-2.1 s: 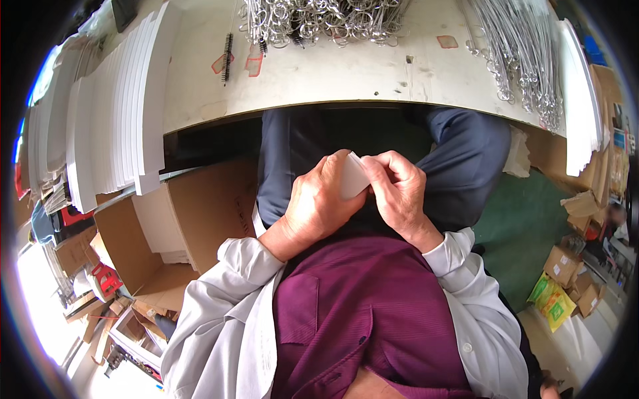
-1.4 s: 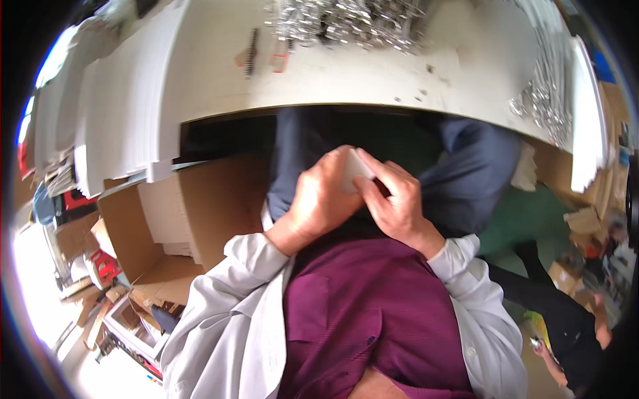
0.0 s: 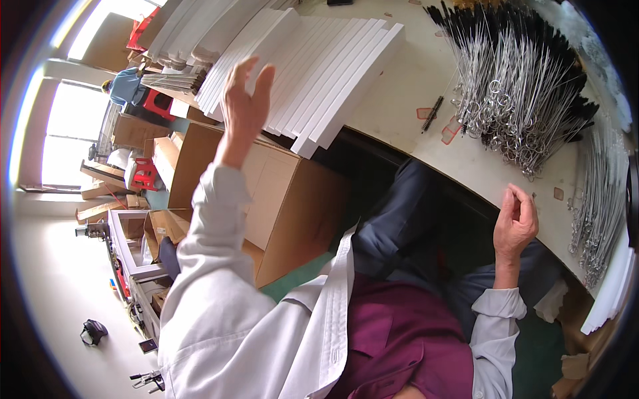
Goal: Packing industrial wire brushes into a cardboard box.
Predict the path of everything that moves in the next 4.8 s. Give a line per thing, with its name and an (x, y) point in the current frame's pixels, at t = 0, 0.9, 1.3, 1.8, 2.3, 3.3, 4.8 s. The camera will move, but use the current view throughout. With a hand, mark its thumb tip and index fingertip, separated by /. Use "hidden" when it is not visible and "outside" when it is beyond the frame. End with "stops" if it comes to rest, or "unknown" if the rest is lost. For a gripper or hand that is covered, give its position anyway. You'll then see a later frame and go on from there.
long white cardboard box: (611, 279) (611, 279) (611, 279) (618, 269) (617, 263) (616, 276) (477, 192)
left hand: (275, 71)/(254, 57) (366, 137)/(363, 112) (421, 114)/(420, 99) (419, 113)/(417, 95) (420, 116)/(417, 97) (421, 116)/(418, 97) (479, 205)/(509, 182)
right hand: (510, 190)/(511, 186) (529, 212)/(533, 211) (588, 296)/(599, 294) (588, 301)/(602, 299) (589, 304)/(602, 303) (596, 311)/(606, 315) (511, 225)/(530, 214)

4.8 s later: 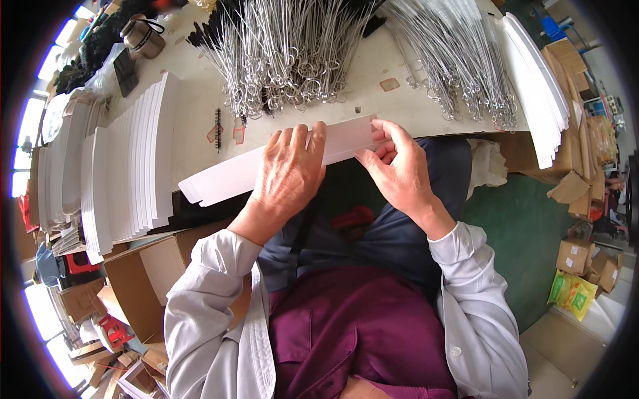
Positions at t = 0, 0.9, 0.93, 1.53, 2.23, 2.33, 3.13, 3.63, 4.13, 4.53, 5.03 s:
long white cardboard box: (285, 160) (280, 161) (279, 161) (285, 160) (301, 143) (299, 140) (311, 141) (316, 139) (304, 200) (312, 189) (321, 196)
left hand: (316, 162)/(320, 122) (320, 169)/(320, 131) (322, 170)/(322, 131) (332, 167)/(333, 126) (302, 167)/(290, 120) (299, 163)/(287, 117) (312, 169)/(297, 129) (253, 176)/(250, 144) (301, 225)/(295, 180) (316, 212)/(301, 180) (325, 220)/(308, 186)
right hand: (357, 152)/(373, 126) (371, 142)/(362, 152) (371, 143)/(362, 154) (352, 161)/(345, 123) (352, 154)/(343, 113) (355, 148)/(346, 107) (342, 166)/(334, 124) (373, 144)/(378, 98) (353, 178)/(338, 159) (353, 182)/(362, 154) (338, 194)/(338, 187)

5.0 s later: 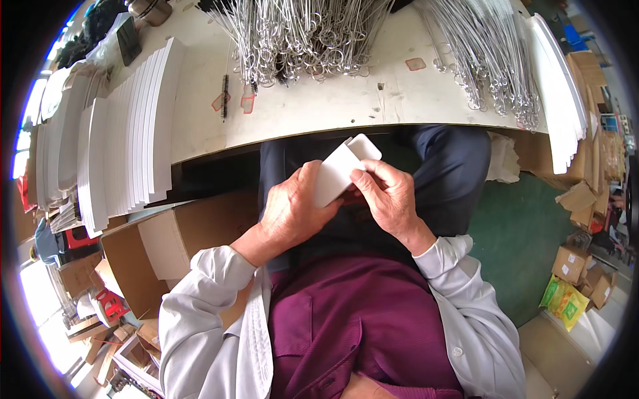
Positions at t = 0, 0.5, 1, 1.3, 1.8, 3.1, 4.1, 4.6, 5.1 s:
long white cardboard box: (336, 175) (340, 184) (336, 188) (332, 195) (334, 196) (331, 196) (293, 182) (195, 134) (192, 107)
left hand: (336, 200)/(320, 162) (346, 199)/(339, 159) (347, 201)/(334, 179) (349, 201)/(332, 175) (349, 200)/(329, 171) (344, 207)/(328, 181) (293, 230)/(273, 188) (218, 156)/(187, 143) (206, 110)/(183, 115)
right hand: (352, 173)/(353, 165) (347, 183)/(351, 190) (343, 189)/(346, 174) (343, 188)/(344, 175) (340, 186)/(340, 182) (332, 202)/(334, 175) (344, 130)/(340, 106) (374, 85)/(370, 74) (380, 88)/(377, 83)

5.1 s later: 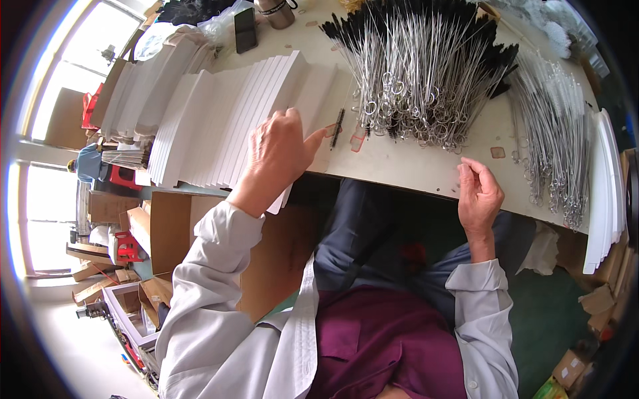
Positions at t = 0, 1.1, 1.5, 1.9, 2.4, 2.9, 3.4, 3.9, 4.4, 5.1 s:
set of black-bristled wire brushes: hidden (343, 27) (332, 14) (389, 49) (520, 118) (578, 183) (574, 198) (559, 196) (557, 197) (561, 164)
left hand: (312, 132)/(288, 126) (334, 42)/(337, 48) (293, 9)/(308, 15) (370, 132)/(362, 131) (438, 212)/(455, 203) (470, 206)/(477, 197) (508, 184)/(508, 172) (518, 197)/(518, 188) (514, 197)/(511, 189) (522, 196)/(523, 195)
right hand: (463, 165)/(462, 159) (459, 159)/(460, 153) (357, 108)/(357, 84) (417, 40)/(357, 59) (521, 116)/(497, 103) (574, 185)/(562, 174) (568, 205)/(555, 198) (551, 205)/(537, 201) (549, 207)/(535, 203) (557, 168)/(543, 165)

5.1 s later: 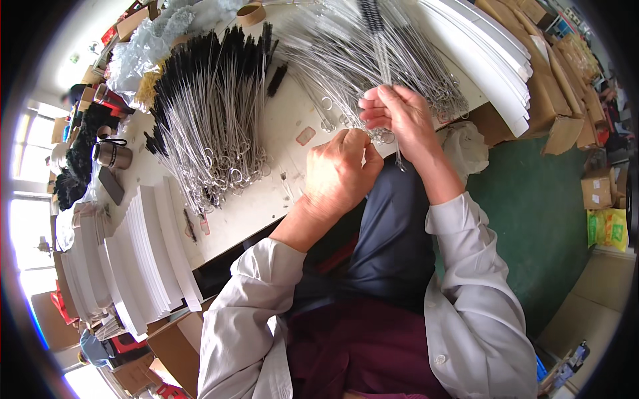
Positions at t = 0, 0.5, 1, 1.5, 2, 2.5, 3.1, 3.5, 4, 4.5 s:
set of black-bristled wire brushes: (385, 78) (377, 73) (376, 69) (377, 64) (322, 89) (221, 187) (257, 181) (260, 187) (260, 190) (243, 198)
set of white-bristled wire brushes: (341, 105) (340, 122) (335, 172) (283, 206) (201, 259) (237, 265) (265, 224) (272, 227) (268, 230) (261, 242)
left hand: (365, 146)/(362, 146) (352, 182)/(351, 183) (327, 257)/(324, 257) (179, 266)/(187, 272) (143, 232)/(150, 232) (176, 222)/(175, 214) (210, 236)/(213, 225) (216, 231)/(226, 228) (211, 231)/(215, 229) (197, 223)/(202, 224)
right hand: (384, 85)/(368, 96) (372, 81)/(357, 91) (370, 77)/(357, 86) (371, 76)/(357, 84) (326, 100)/(310, 119) (252, 215)/(248, 239) (290, 211)/(296, 218) (299, 209)/(306, 205) (297, 217)/(303, 222) (277, 229)/(277, 241)

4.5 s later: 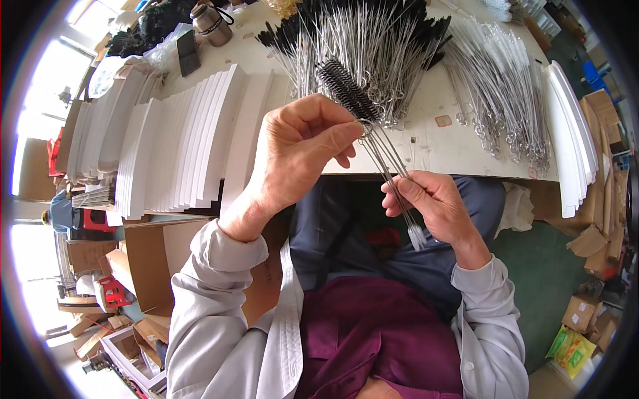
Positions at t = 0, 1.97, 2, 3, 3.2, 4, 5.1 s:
long white cardboard box: (247, 135) (247, 135) (247, 135) (242, 141) (245, 139) (218, 130) (251, 149)
set of black-bristled wire brushes: (379, 135) (382, 167) (382, 167) (365, 170) (364, 174) (333, 209) (345, 193)
set of white-bristled wire brushes: (391, 183) (377, 175) (378, 177) (363, 174) (362, 177) (332, 214) (342, 199)
left hand: (354, 125)/(351, 130) (353, 167)/(346, 154) (357, 166)/(354, 161) (254, 183)/(227, 163) (248, 185)/(230, 173) (239, 126)/(256, 118) (286, 149)/(304, 146)
right hand: (401, 180)/(384, 192) (403, 203)/(393, 223) (402, 204)/(392, 223) (382, 195)/(371, 187) (380, 198)/(369, 192) (366, 232)/(357, 228) (349, 209)/(351, 206)

